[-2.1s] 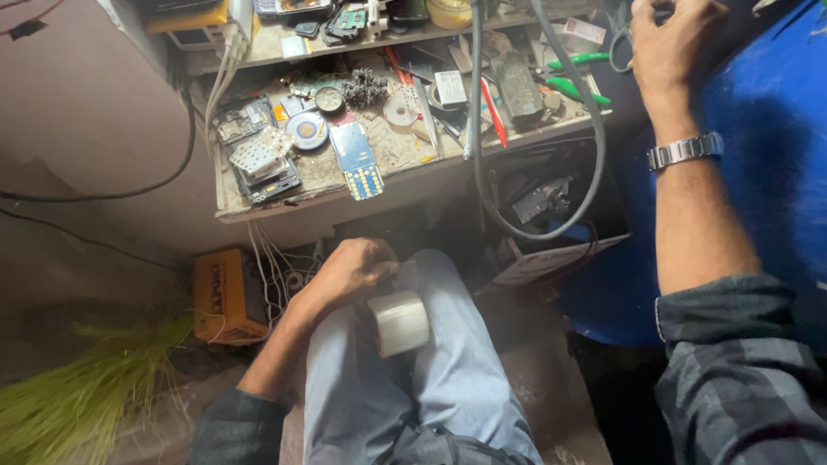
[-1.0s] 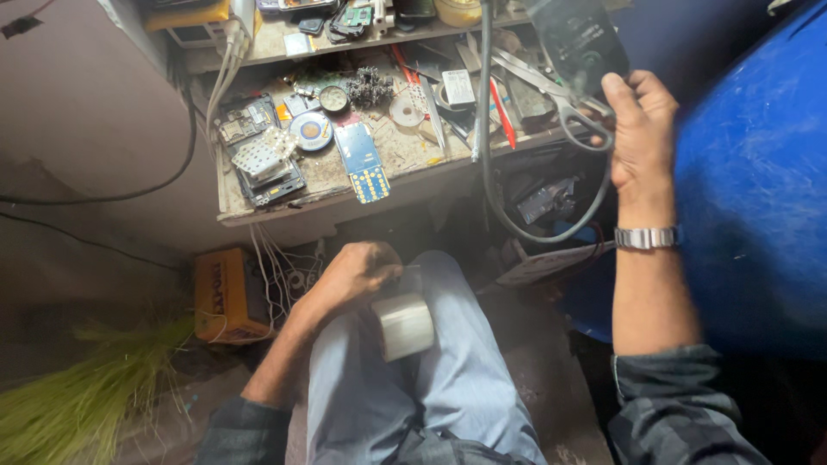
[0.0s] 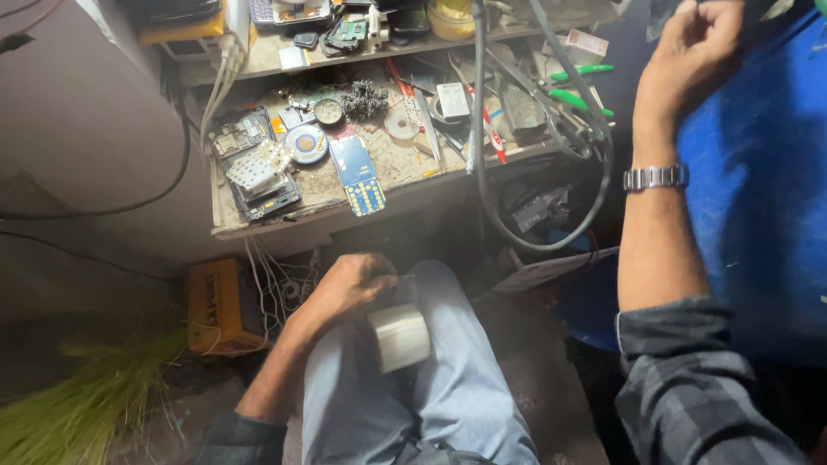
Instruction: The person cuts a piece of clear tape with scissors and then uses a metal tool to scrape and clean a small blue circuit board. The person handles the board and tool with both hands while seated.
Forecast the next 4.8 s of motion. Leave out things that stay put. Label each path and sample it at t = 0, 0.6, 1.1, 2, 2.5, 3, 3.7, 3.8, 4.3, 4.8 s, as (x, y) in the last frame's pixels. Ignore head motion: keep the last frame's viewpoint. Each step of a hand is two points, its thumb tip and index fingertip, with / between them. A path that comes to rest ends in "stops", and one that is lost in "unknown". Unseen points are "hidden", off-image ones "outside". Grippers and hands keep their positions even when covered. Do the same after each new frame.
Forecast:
metal scissors with dark handles: (545, 106) (545, 106) (545, 106) (545, 101) (548, 105) (554, 228) (468, 326) (456, 330) (449, 328) (452, 323)
left hand: (392, 281)/(392, 275) (390, 281)/(390, 275) (390, 277)/(390, 272) (391, 277)/(391, 272) (390, 278)/(390, 272) (387, 276)/(388, 271) (459, 380)/(441, 332) (472, 392)/(458, 346) (449, 374)/(434, 362) (457, 372)/(438, 356)
right hand: (691, 4)/(699, 19) outside unknown

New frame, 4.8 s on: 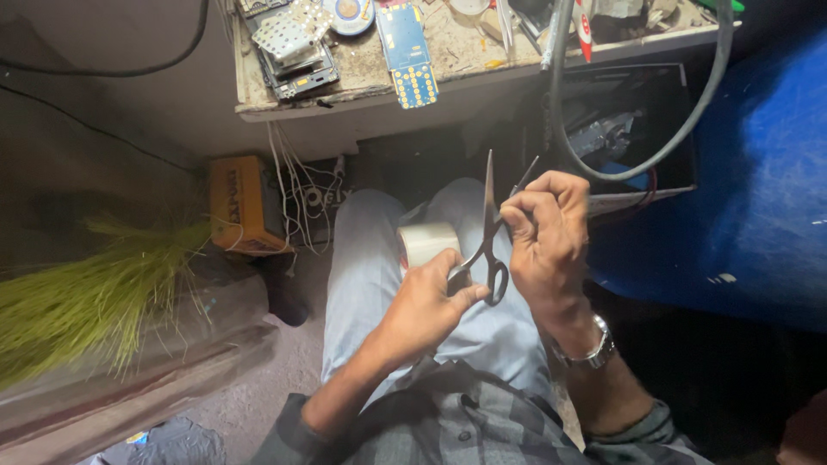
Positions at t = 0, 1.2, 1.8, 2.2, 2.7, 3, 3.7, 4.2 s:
metal scissors with dark handles: (488, 239) (507, 243) (516, 254) (513, 240) (493, 246) (491, 246) (509, 254) (508, 263)
left hand: (485, 291)/(466, 274) (479, 300)/(495, 266) (472, 296)/(488, 240) (473, 298)/(493, 262) (469, 305)/(486, 277) (470, 304)/(486, 281) (466, 310)/(481, 281) (463, 321)/(486, 283)
right hand: (498, 205)/(510, 203) (529, 214)/(531, 217) (604, 215)/(614, 222) (605, 222)/(608, 219) (574, 190)/(577, 185) (582, 188)/(593, 179) (546, 232)/(550, 193) (558, 245)/(553, 233)

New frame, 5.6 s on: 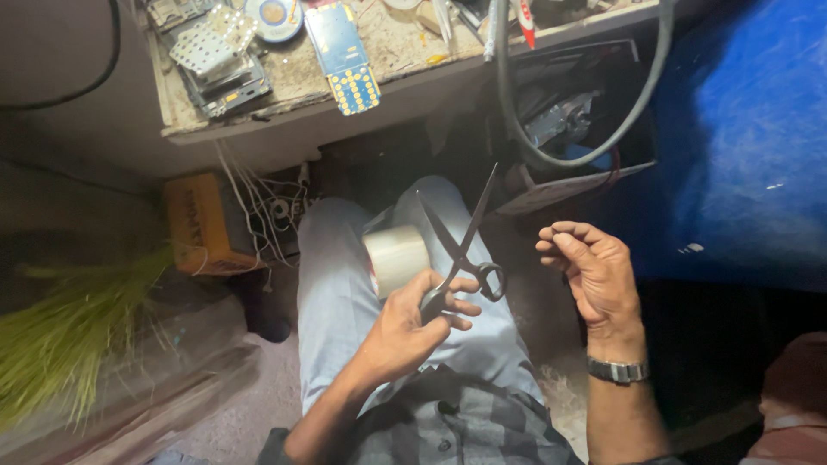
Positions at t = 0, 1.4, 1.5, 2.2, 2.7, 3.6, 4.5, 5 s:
metal scissors with dark handles: (459, 258) (476, 252) (469, 247) (520, 235) (524, 239) (500, 233) (437, 228) (412, 233)
left hand: (440, 320)/(454, 300) (467, 286)/(462, 290) (467, 283)/(459, 276) (396, 218)/(370, 202) (383, 206)/(367, 201) (373, 209)/(377, 196) (370, 211)/(373, 195) (374, 207)/(378, 176)
right hand: (562, 236)/(556, 227) (482, 299)/(513, 245) (468, 325)/(491, 252) (491, 309)/(503, 243) (507, 300)/(515, 243) (521, 268)/(503, 229) (426, 267)/(437, 232) (412, 274)/(429, 238)

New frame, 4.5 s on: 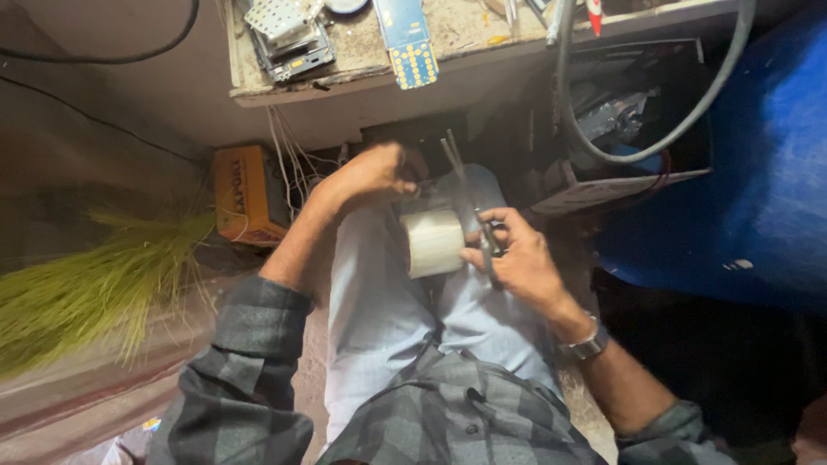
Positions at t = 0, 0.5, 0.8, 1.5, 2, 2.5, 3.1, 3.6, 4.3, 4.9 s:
metal scissors with dark handles: (479, 217) (454, 220) (515, 217) (535, 209) (503, 209) (492, 207) (486, 210) stops
left hand: (413, 193)/(417, 178) (420, 189)/(426, 159) (420, 187)/(425, 171) (426, 180)/(426, 179) stops
right hand: (465, 255)/(479, 221) (449, 261)/(470, 227) (511, 262)/(512, 225) (549, 245)/(539, 207) (533, 241)/(511, 201) (521, 237)/(502, 202) (518, 235)/(501, 202) (518, 237)/(502, 208) (513, 240)/(498, 206) (511, 241)/(499, 205)

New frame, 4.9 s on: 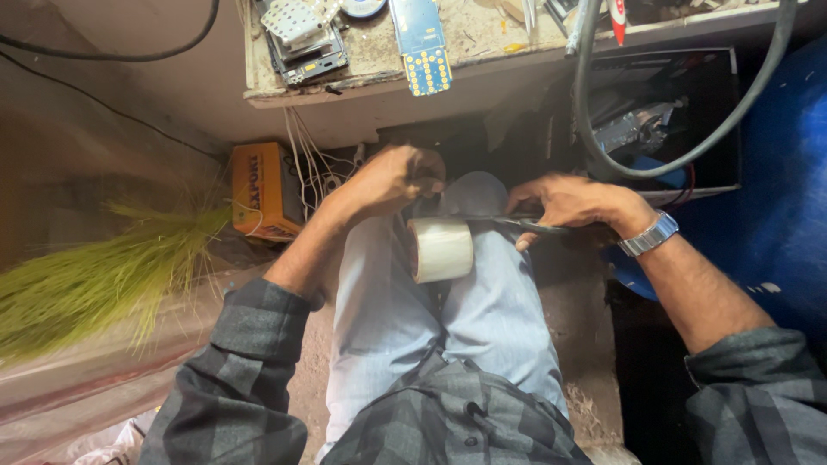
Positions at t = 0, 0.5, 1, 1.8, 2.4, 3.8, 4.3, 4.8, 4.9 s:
metal scissors with dark handles: (496, 221) (496, 221) (483, 223) (525, 225) (724, 149) hidden hidden hidden hidden
roll of clear tape: (442, 251) (442, 251) (442, 251) (442, 251) (442, 251) (442, 251) (446, 252) (534, 231) (598, 216)
piece of clear tape: (446, 201) (447, 202) (452, 201) (439, 178) (394, 245) (385, 261) (386, 259) (367, 247) (367, 247)
left hand: (437, 189)/(437, 185) (439, 190)/(439, 181) (442, 192)/(442, 187) (424, 173)/(422, 165) (372, 245)/(375, 237) (365, 253)/(366, 246) (361, 258)/(364, 249) (345, 251)/(346, 242) (343, 250)/(345, 241)
right hand: (522, 253)/(512, 215) (524, 251)/(513, 219) (513, 255)/(504, 215) (550, 272)/(531, 224) (744, 190)/(718, 158) (533, 185)/(539, 161) (460, 270)/(455, 257) (537, 270)/(536, 251) (580, 252)/(591, 238)

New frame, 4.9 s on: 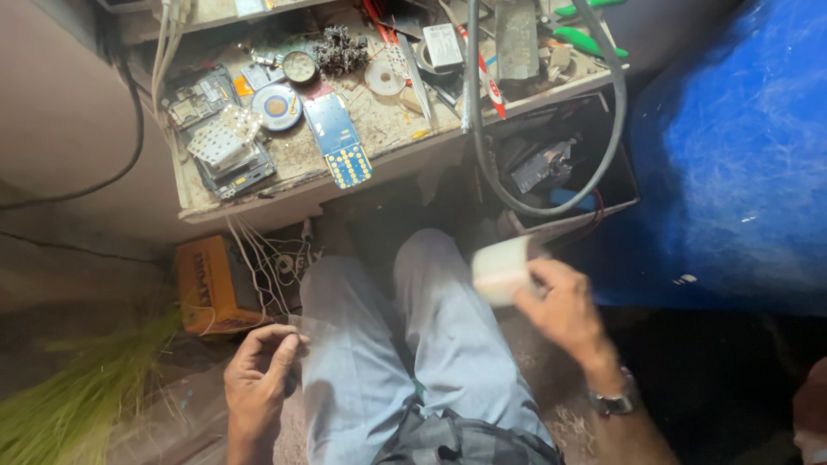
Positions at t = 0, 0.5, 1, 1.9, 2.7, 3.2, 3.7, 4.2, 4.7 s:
roll of clear tape: (505, 270) (534, 161) (484, 165) stops
piece of clear tape: (317, 332) (332, 326) (353, 307) (364, 271) (364, 278) (342, 258) (363, 281) (401, 229) (390, 266)
left hand: (293, 342)/(293, 332) (308, 334)/(309, 325) (331, 313)/(332, 306) (352, 299)/(346, 274) (345, 301)/(340, 278) (334, 294)/(326, 263) (350, 302)/(345, 287) (296, 291)/(263, 262) (376, 278)/(350, 246)
right hand: (512, 289)/(519, 274) (544, 184)/(539, 173) (530, 183)/(533, 169) (401, 270)/(395, 255) (391, 266)/(389, 241) (386, 299)/(390, 268) (377, 272)/(383, 259) (425, 213)/(425, 216) (412, 248)/(414, 246)

